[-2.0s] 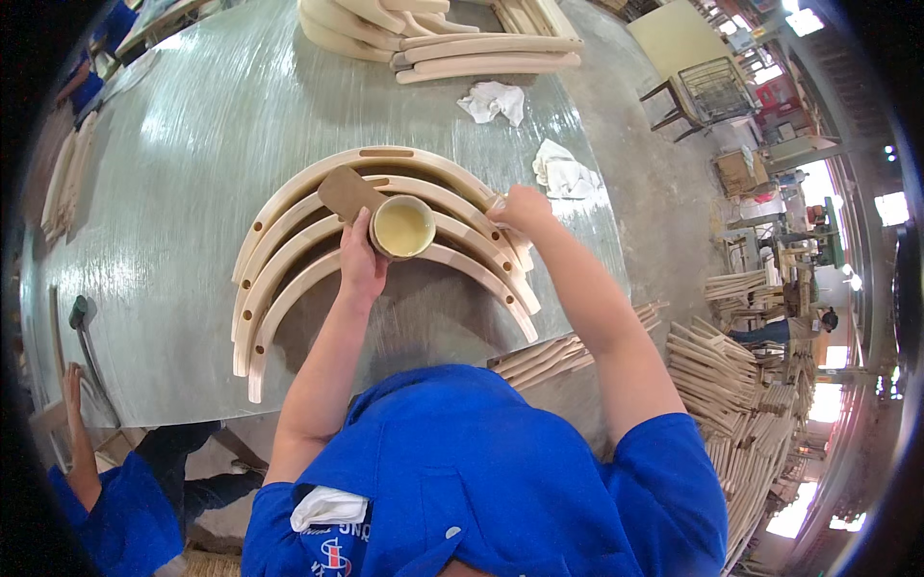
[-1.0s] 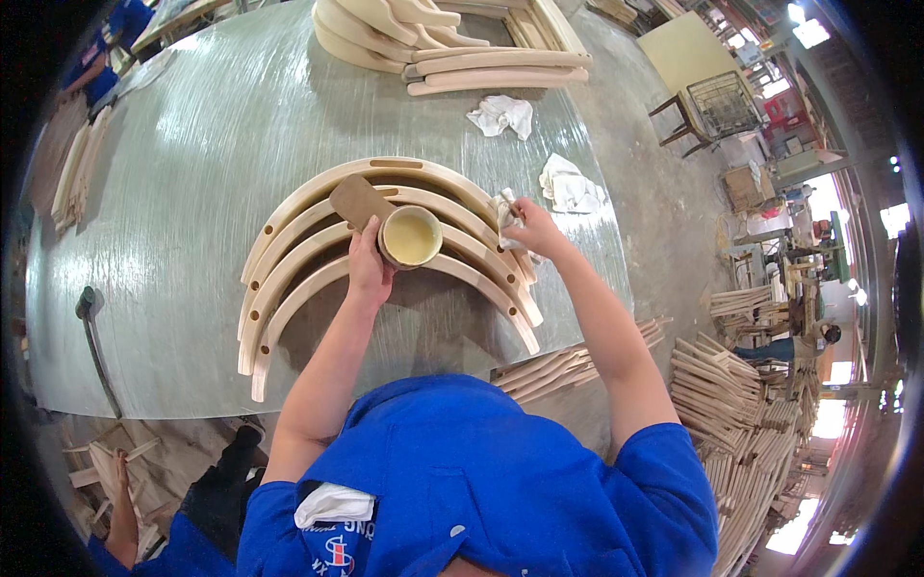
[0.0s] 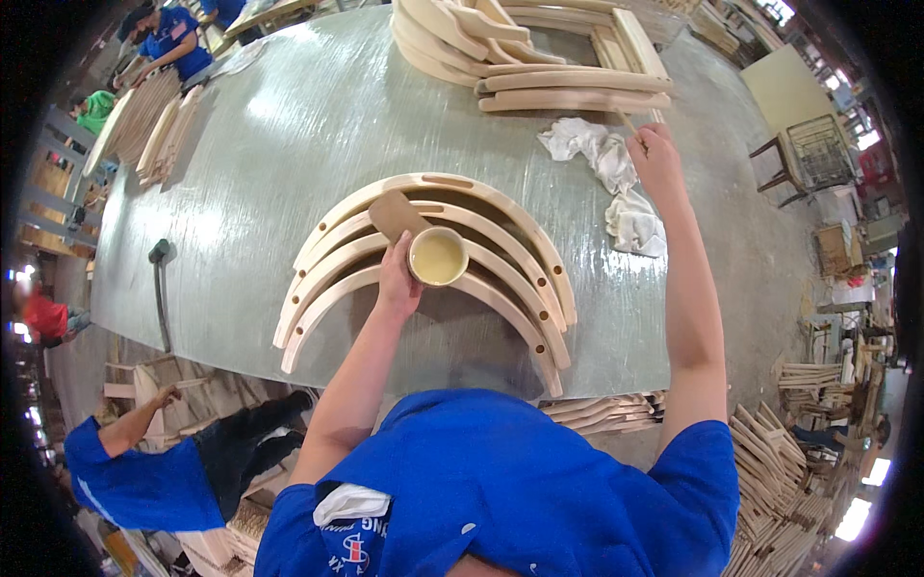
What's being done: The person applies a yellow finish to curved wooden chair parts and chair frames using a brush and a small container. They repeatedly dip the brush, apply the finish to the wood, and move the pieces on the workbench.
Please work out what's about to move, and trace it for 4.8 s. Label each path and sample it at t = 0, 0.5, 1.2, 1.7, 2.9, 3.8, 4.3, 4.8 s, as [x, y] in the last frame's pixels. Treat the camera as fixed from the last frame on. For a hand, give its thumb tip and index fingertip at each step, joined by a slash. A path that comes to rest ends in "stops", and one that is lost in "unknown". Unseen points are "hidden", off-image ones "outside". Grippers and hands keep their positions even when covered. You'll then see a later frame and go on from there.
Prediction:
small cup of yellow finish with brown paddle base: [435, 255] [357, 293] [362, 275] [388, 266] [335, 261] [353, 259] [370, 271] [351, 263]
thin wooden brush stick: [630, 124] [560, 258] [424, 296] [447, 290] [448, 299] [414, 291] [432, 299] [481, 305]
left hand: [406, 233]/[415, 228] [339, 264]/[352, 261] [327, 251]/[343, 244] [353, 243]/[368, 237] [306, 247]/[330, 241] [316, 237]/[337, 228] [332, 252]/[353, 245] [317, 249]/[339, 241]
right hand: [626, 139]/[632, 135] [586, 262]/[580, 262] [450, 294]/[449, 298] [467, 296]/[467, 298] [436, 291]/[440, 298] [411, 286]/[415, 289] [451, 304]/[453, 302] [487, 296]/[485, 300]

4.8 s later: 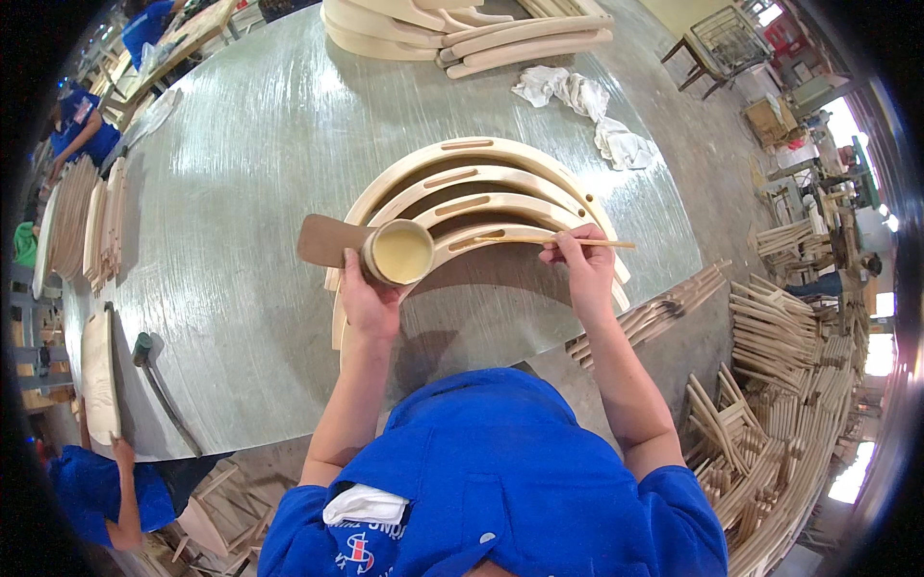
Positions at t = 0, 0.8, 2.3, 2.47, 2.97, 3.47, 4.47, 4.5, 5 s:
small cup of yellow finish with brown paddle base: [396, 252] [386, 246] [431, 220] [431, 214] [403, 218] [377, 223] [363, 228] [362, 228] [385, 216]
thin wooden brush stick: [560, 242] [535, 253] [507, 214] [509, 208] [525, 203] [492, 200] [531, 181] stops
left hand: [352, 251]/[371, 236] [335, 244]/[352, 227] [382, 219]/[394, 204] [382, 211]/[398, 198] unknown
right hand: [564, 232]/[563, 237] [528, 253]/[532, 253] [533, 205]/[531, 214] [534, 196]/[529, 210] [533, 190]/[532, 202] [484, 197]/[487, 203] [516, 185]/[521, 188] [525, 181]/[530, 184] [539, 169]/[536, 175]

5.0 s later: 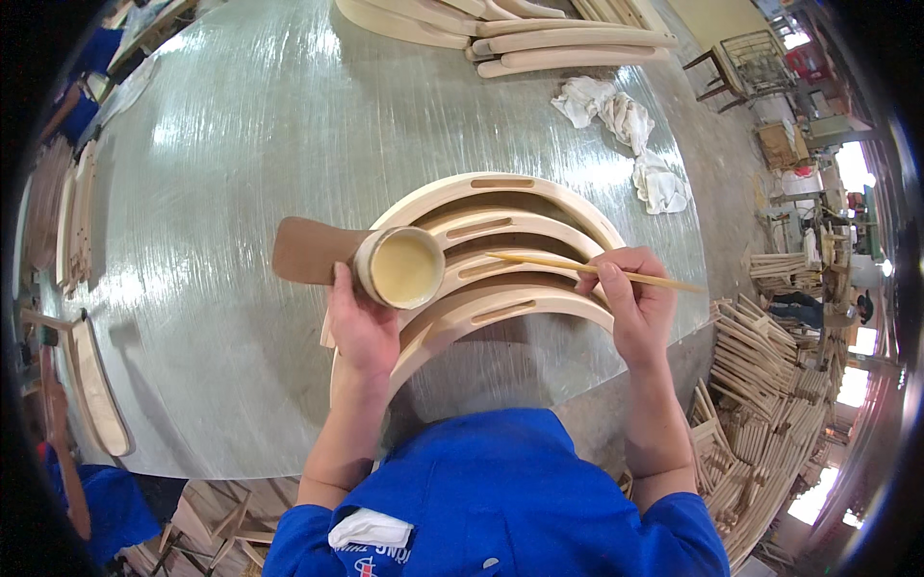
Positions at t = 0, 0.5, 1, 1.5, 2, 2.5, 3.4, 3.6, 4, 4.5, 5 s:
small cup of yellow finish with brown paddle base: [399, 267] [426, 282] [426, 267] [353, 278] [358, 275] [404, 257] [460, 232] [410, 229] [364, 243] [362, 249] [359, 251]
thin wooden brush stick: [592, 270] [559, 292] [570, 265] [584, 264] [572, 284] [593, 262] [543, 241] [567, 231] [555, 225] stops
left hand: [338, 267]/[355, 244] [365, 284]/[390, 256] [364, 271]/[392, 244] [299, 293]/[324, 263] [302, 289]/[326, 258] [347, 261]/[355, 237] [406, 230]/[420, 211] [352, 234]/[378, 212] [310, 257]/[338, 231] [309, 264]/[338, 234] [307, 263]/[331, 233]
right hand: [606, 267]/[600, 270] [597, 288]/[592, 286] [592, 258]/[585, 265] [571, 261]/[573, 266] [557, 280]/[562, 281] [602, 260]/[599, 269] [569, 236]/[563, 246] [582, 220]/[578, 230] [558, 214]/[557, 222] [553, 224]/[551, 233] [538, 227]/[542, 234]

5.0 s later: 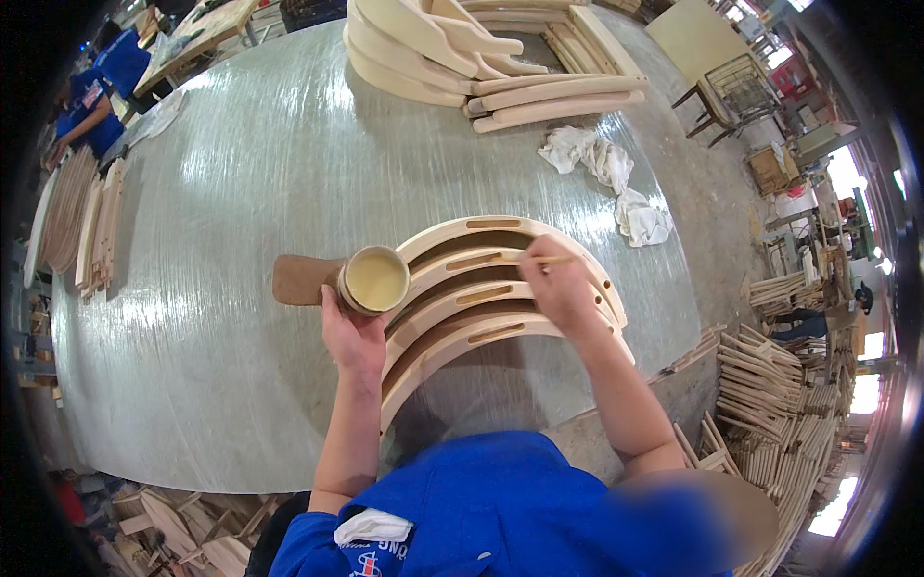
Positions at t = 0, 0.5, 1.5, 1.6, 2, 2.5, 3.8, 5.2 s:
small cup of yellow finish with brown paddle base: [371, 281] [393, 281] [416, 270] [396, 268] [373, 274] [375, 275] [465, 235] [378, 252]
thin wooden brush stick: [537, 260] [542, 262] [543, 263] [553, 258] [547, 254] [535, 267] [553, 239] [554, 224]
left hand: [326, 288]/[347, 265] [344, 285]/[359, 266] [367, 271]/[384, 255] [351, 271]/[372, 252] [327, 284]/[349, 261] [327, 285]/[348, 262] [417, 227]/[446, 216] [336, 260]/[363, 239]
right hand: [522, 259]/[527, 265] [545, 254]/[548, 261] [563, 252]/[559, 261] [560, 249]/[560, 258] [538, 254]/[542, 258] [518, 264]/[527, 269] [564, 232]/[560, 242] [548, 220]/[557, 227]

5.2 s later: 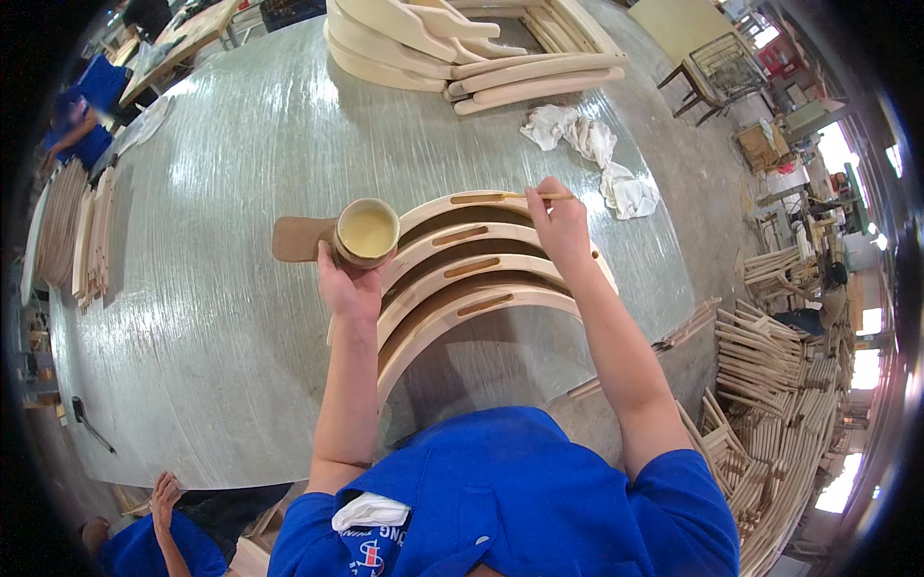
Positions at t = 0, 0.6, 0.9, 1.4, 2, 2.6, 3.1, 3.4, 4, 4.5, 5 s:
small cup of yellow finish with brown paddle base: [364, 234] [410, 239] [413, 242] [431, 219] [385, 243] [389, 245] [384, 248] [417, 237] [646, 217] stops
thin wooden brush stick: [534, 195] [513, 210] [522, 220] [535, 208] [538, 186] [515, 194] [507, 188] [584, 188] [660, 260] stops
set of four curved wooden chair rails: [474, 252] [474, 252] [474, 252] [474, 252] [474, 252] [474, 252] [474, 252] [474, 252] [474, 252] [474, 252] [425, 272]
left hand: [324, 243]/[349, 222] [353, 239]/[378, 218] [360, 240]/[387, 219] [384, 217]/[411, 201] [342, 254]/[365, 231] [345, 257]/[366, 240] [339, 258]/[361, 238] [366, 244]/[386, 225] [624, 191]/[619, 193] [477, 191]/[457, 161] [381, 384]/[342, 320]
right hand: [528, 190]/[538, 198] [501, 201]/[505, 214] [544, 209]/[539, 214] [547, 195]/[544, 208] [518, 185]/[528, 189] [498, 193]/[504, 198] [519, 199]/[520, 194] [594, 200]/[592, 197] [672, 291]/[668, 284] [653, 266]/[632, 256] [581, 336]/[588, 268]

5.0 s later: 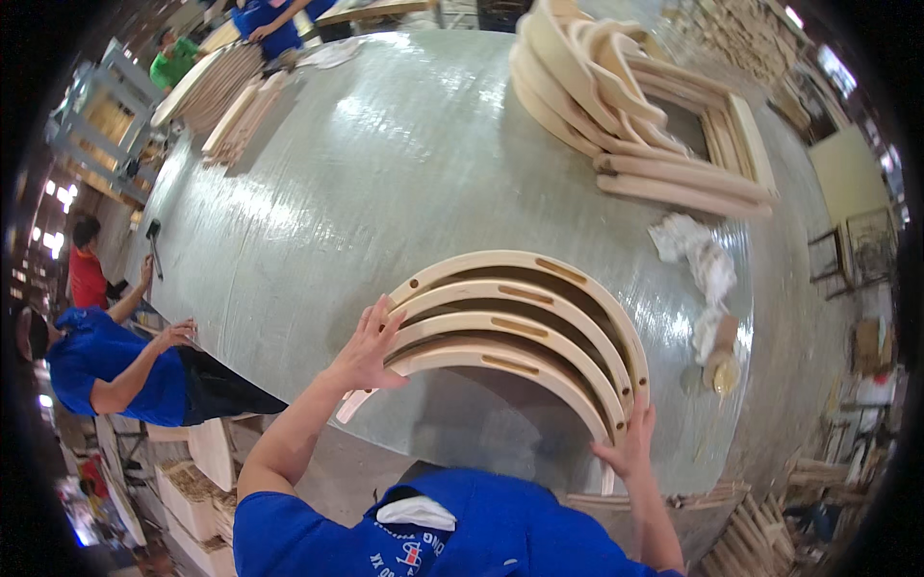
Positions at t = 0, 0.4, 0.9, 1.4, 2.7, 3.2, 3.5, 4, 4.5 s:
set of four curved wooden chair rails: [498, 310] [372, 187] [311, 88] stops
H-shaped wooden chair frame: hidden hidden hidden hidden outside [674, 553] [584, 454] [515, 359] [518, 367]
left hand: [402, 377]/[403, 308] [299, 294]/[269, 249] [379, 98]/[358, 66] [592, 387]/[624, 365] [623, 556]/[636, 551] [563, 508]/[559, 468] [429, 434]/[411, 415] [423, 402]/[401, 374] [426, 411]/[402, 387]
right hand: [595, 446]/[639, 390] [442, 219]/[452, 170] [475, 261]/[484, 226] [615, 468]/[636, 460] unknown

